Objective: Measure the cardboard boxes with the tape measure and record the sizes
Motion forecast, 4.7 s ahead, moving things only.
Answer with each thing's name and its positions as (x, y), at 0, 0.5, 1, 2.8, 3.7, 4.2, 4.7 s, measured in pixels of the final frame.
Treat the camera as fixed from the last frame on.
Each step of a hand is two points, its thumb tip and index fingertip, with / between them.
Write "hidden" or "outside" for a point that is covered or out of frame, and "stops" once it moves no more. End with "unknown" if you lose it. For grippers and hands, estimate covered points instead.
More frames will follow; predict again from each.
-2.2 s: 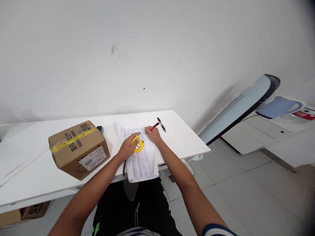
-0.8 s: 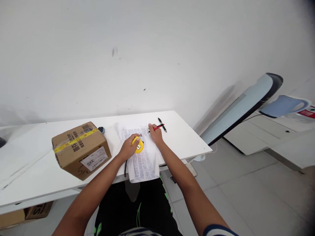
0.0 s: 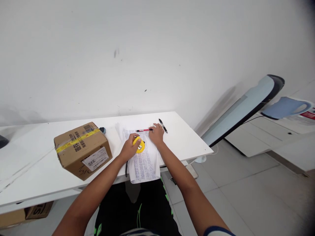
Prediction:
yellow tape measure: (140, 146) (139, 143) (120, 168) (89, 126) (106, 154) (101, 141) (66, 154)
small cardboard box with yellow tape and white label: (83, 151) (83, 151) (83, 151) (88, 158) (84, 161) (81, 162) (72, 176)
left hand: (140, 139)/(139, 136) (139, 141)/(139, 132) (87, 191)/(98, 178) (64, 153)/(46, 150) (71, 155)/(54, 150) (61, 161)/(49, 159) (46, 185)/(47, 179)
right hand: (152, 131)/(148, 128) (152, 130)/(149, 124) (118, 184)/(119, 156) (85, 132)/(88, 118) (105, 160)/(99, 145) (99, 145)/(100, 129) (64, 158)/(66, 134)

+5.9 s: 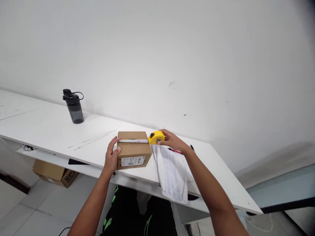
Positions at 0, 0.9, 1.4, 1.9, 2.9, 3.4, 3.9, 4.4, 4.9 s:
yellow tape measure: (157, 138) (140, 137) (120, 138) (124, 139) (126, 132) (125, 127) stops
small cardboard box with yellow tape and white label: (133, 149) (134, 151) (134, 151) (134, 151) (134, 151) (134, 150) (130, 142) stops
red pen: (175, 151) (175, 151) (175, 151) (175, 151) (175, 151) (175, 151) (176, 150) (185, 146) (194, 152)
right hand: (157, 143)/(155, 135) (143, 144)/(142, 134) (120, 145)/(122, 133) (125, 147)/(130, 130) (131, 134)/(133, 132) (162, 135)/(159, 127) (183, 155)/(181, 152) (186, 146)/(186, 146) (186, 144)/(181, 149)

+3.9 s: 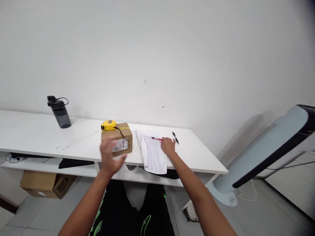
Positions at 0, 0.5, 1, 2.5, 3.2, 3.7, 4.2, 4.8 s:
red pen: (158, 139) (163, 132) (170, 133) (167, 130) (166, 129) (168, 130) stops
left hand: (126, 152)/(116, 140) (153, 148)/(155, 145) (152, 148)/(155, 146) (152, 148)/(155, 146) (153, 148)/(156, 146) (148, 136)/(148, 139) (146, 134)/(147, 139) (146, 133)/(146, 138)
right hand: (163, 141)/(162, 139) (163, 132)/(164, 132) (163, 130)/(161, 136) (162, 133)/(164, 139) stops

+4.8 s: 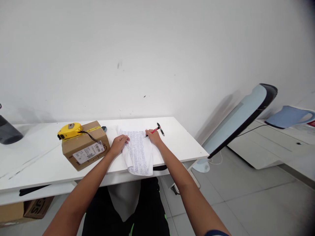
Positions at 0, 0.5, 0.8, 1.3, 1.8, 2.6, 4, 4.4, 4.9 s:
yellow tape measure: (70, 130) (70, 130) (70, 130) (71, 135) (61, 144) (94, 132) (102, 126) (117, 124) (102, 128)
small cardboard box with yellow tape and white label: (86, 146) (86, 146) (86, 146) (88, 150) (90, 148) (87, 149) (86, 152) stops
red pen: (153, 132) (153, 132) (141, 143) stops
left hand: (128, 136)/(129, 140) (127, 135)/(129, 140) (135, 148)/(136, 150) (68, 148)/(54, 147) (70, 152)/(53, 147) (68, 152)/(65, 144) (68, 158)/(67, 148) stops
right hand: (146, 131)/(147, 136) (147, 130)/(146, 136) (149, 135)/(142, 128) (60, 120)/(70, 124) (51, 137)/(55, 138) (88, 125)/(90, 128) (103, 130)/(99, 126) (118, 127)/(114, 121) (104, 131)/(101, 126)

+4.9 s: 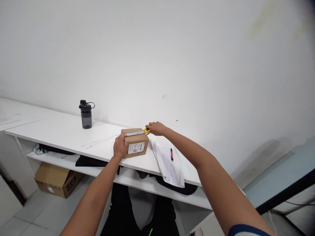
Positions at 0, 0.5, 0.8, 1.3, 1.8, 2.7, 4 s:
yellow tape measure: (147, 130) (134, 132) (131, 129) (132, 126) (130, 127) (136, 129) (136, 120)
small cardboard box with yellow tape and white label: (135, 142) (135, 144) (135, 144) (134, 144) (134, 141) (137, 137) (140, 134)
left hand: (127, 140)/(127, 134) (128, 139)/(127, 131) (131, 139)/(121, 128) (129, 139)/(128, 133) (134, 139)/(129, 133) (134, 135)/(132, 130) (138, 132)/(135, 127)
right hand: (149, 132)/(147, 129) (135, 134)/(131, 129) (132, 131)/(130, 124) (131, 125)/(132, 124) (129, 126)/(130, 123) (136, 131)/(136, 127) (135, 121)/(136, 118)

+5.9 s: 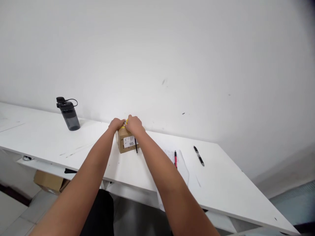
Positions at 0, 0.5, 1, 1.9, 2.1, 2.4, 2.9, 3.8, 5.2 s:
yellow tape measure: (127, 123) (134, 128) (135, 132) (134, 126) (131, 125) (129, 121) (129, 121) (134, 121) (134, 121)
red pen: (175, 159) (175, 159) (175, 159) (175, 159) (175, 159) (175, 159) (175, 159) (175, 159) (194, 153)
right hand: (126, 125)/(129, 120) (131, 131)/(133, 125) (135, 137)/(137, 131) (132, 123)/(138, 123) (130, 122)/(134, 121) (128, 121)/(131, 119) (129, 120)/(132, 119) unknown

